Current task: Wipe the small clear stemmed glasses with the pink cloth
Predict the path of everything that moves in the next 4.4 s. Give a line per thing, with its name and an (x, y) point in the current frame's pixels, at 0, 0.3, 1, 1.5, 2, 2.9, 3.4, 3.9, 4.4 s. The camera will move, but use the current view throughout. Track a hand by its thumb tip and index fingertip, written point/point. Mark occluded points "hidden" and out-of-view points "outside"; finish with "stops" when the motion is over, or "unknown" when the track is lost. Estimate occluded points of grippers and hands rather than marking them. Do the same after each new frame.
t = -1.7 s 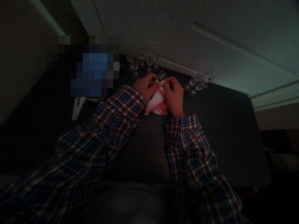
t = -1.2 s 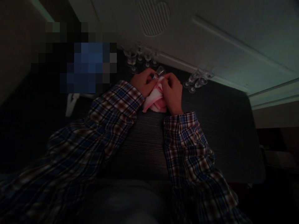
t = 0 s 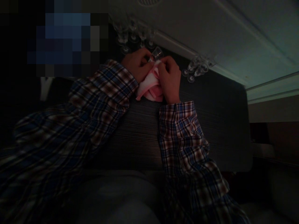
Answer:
right hand: (162, 63)/(159, 67) (161, 63)/(159, 68) (162, 63)/(160, 69) (161, 63)/(158, 68) (161, 62)/(159, 68) (162, 64)/(158, 65) (162, 64)/(158, 65) (169, 60)/(163, 61) (168, 62)/(162, 63)

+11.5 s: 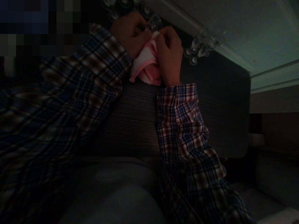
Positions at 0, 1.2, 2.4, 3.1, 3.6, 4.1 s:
small clear stemmed glass: (154, 24) (153, 23) (152, 25) (152, 26) (150, 24) (149, 30)
left hand: (150, 34)/(149, 30) (149, 36)/(148, 32) (148, 37)/(149, 36) (149, 38)/(150, 37) (148, 34)/(151, 34) (147, 38)/(149, 39)
right hand: (160, 35)/(156, 42) (160, 34)/(157, 42) (160, 34)/(156, 40) (164, 31)/(159, 34) (167, 29)/(159, 29) (166, 29)/(159, 32)

